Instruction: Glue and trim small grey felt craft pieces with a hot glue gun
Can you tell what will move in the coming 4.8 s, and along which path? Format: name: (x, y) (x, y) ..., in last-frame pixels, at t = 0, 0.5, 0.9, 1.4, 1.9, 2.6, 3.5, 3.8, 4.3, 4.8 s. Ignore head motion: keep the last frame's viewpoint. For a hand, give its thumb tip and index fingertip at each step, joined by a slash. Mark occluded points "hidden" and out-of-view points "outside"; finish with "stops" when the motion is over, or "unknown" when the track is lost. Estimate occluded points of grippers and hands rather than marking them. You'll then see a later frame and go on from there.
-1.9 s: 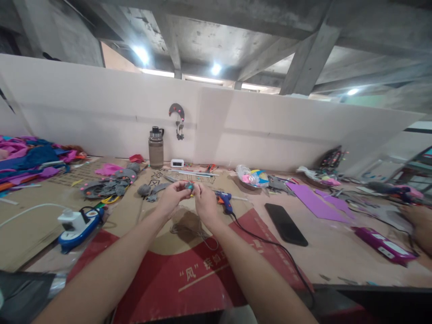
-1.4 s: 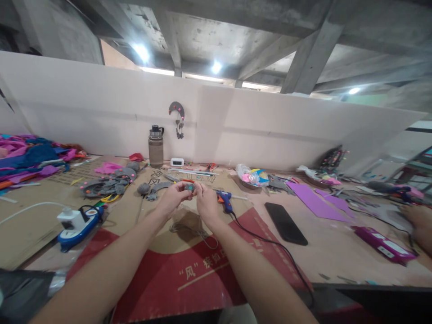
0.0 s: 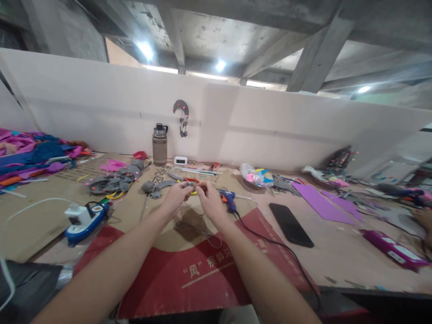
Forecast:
small grey felt piece with cord: (188, 185) (189, 184) (193, 187) (193, 186) (192, 186) (196, 185) (197, 185) stops
left hand: (194, 189)/(191, 191) (197, 187)/(193, 189) (201, 190)/(199, 191) (197, 187)/(194, 186) (197, 188)/(193, 186) (198, 188)/(198, 188) stops

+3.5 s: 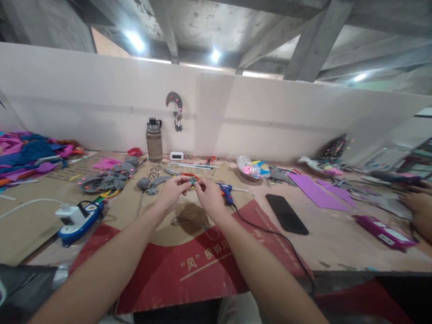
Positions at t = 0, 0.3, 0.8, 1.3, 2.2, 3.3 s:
small grey felt piece with cord: (192, 180) (191, 181) (192, 181) (194, 182) (191, 184) (154, 163)
left hand: (193, 183)/(193, 182) (192, 180)/(193, 183) (192, 180)/(192, 181) (194, 181)/(195, 181) (193, 182)/(192, 184) (153, 163)/(151, 163)
right hand: (196, 183)/(196, 188) (195, 184)/(195, 187) (197, 181)/(196, 184) (199, 181)/(198, 185) (196, 182)/(196, 187) (226, 187)/(225, 192)

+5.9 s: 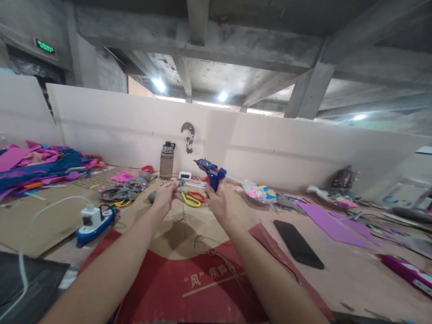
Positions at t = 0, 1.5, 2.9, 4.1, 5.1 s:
blue hot glue gun: (211, 172) (205, 189) (205, 190) (218, 205) (222, 208)
left hand: (179, 182)/(179, 184) (186, 183)/(184, 186) (186, 184)/(185, 186) (188, 184)/(186, 184) (180, 179)/(179, 179)
right hand: (205, 185)/(205, 182) (202, 199)/(201, 190) (202, 199)/(201, 191) (222, 210)/(224, 212) (200, 192)/(201, 191)

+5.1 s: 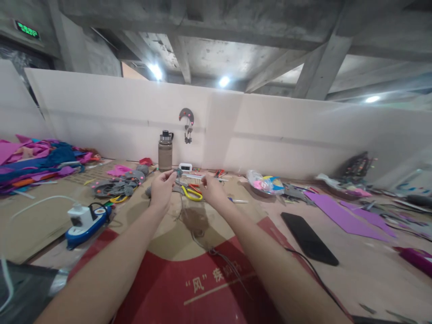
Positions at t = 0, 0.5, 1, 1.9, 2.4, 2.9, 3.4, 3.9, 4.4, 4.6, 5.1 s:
small grey felt piece with cord: (178, 173) (173, 172) (169, 170) (193, 177) (200, 182) (204, 185) (202, 186) (203, 184) (205, 186) (205, 186) (201, 189)
scissors with yellow and red handles: (191, 191) (182, 190) (214, 236) (181, 249) stops
left hand: (177, 172)/(177, 172) (172, 172)/(173, 172) (169, 169)/(168, 170) (191, 177)/(191, 175) (199, 182)/(198, 183) (204, 186)/(206, 183) (203, 186)/(203, 186) (204, 186)/(205, 186) (206, 187)/(207, 186) (206, 187)/(206, 188) (201, 188)/(202, 191)
right hand: (201, 185)/(202, 183) (192, 192)/(192, 186) (226, 249)/(221, 242) (189, 187)/(200, 178) (205, 184)/(204, 186) (211, 180)/(207, 188) (208, 182)/(206, 192) (208, 184)/(207, 185) (210, 183)/(210, 184) (208, 184)/(209, 185) (204, 187)/(206, 187)

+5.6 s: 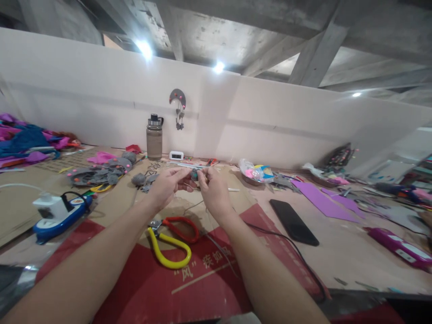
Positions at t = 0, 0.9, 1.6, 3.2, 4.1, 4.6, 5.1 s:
small grey felt piece with cord: (194, 175) (192, 178) (192, 178) hidden (147, 150) (172, 158) (173, 160)
blue hot glue gun: (229, 202) (229, 202) (229, 202) (229, 202) (229, 202) (218, 179) (209, 161)
left hand: (191, 171)/(196, 176) (194, 176)/(193, 179) (193, 181)/(195, 177) unknown
right hand: (200, 171)/(198, 176) (196, 176)/(195, 176) (195, 177)/(196, 180) (185, 188)/(181, 195) (208, 202)/(219, 218) unknown

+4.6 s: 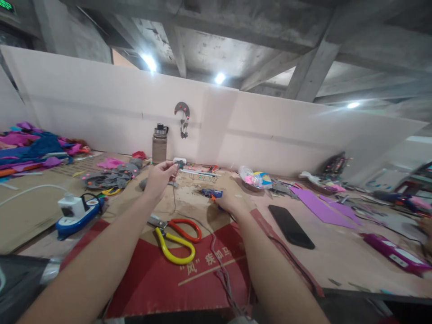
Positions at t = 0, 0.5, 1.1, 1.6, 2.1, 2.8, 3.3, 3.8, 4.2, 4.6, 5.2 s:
small grey felt piece with cord: (179, 165) (179, 166) (180, 165) (181, 166) (181, 166) (181, 167) (181, 166) (174, 164) (181, 166) (191, 174) (198, 176)
blue hot glue gun: (212, 180) (212, 167) (203, 174) (202, 175) (202, 175) (203, 175) (203, 174) (212, 171) (218, 188) (227, 197) (227, 197)
left hand: (180, 165)/(179, 166) (180, 167)/(178, 168) (181, 166)/(179, 169) (182, 167)/(180, 170) (182, 167)/(181, 170) (182, 167)/(181, 170) (181, 166)/(180, 169) (177, 165)/(175, 167) (183, 168)/(181, 166) (191, 177)/(192, 175) (199, 177)/(199, 176)

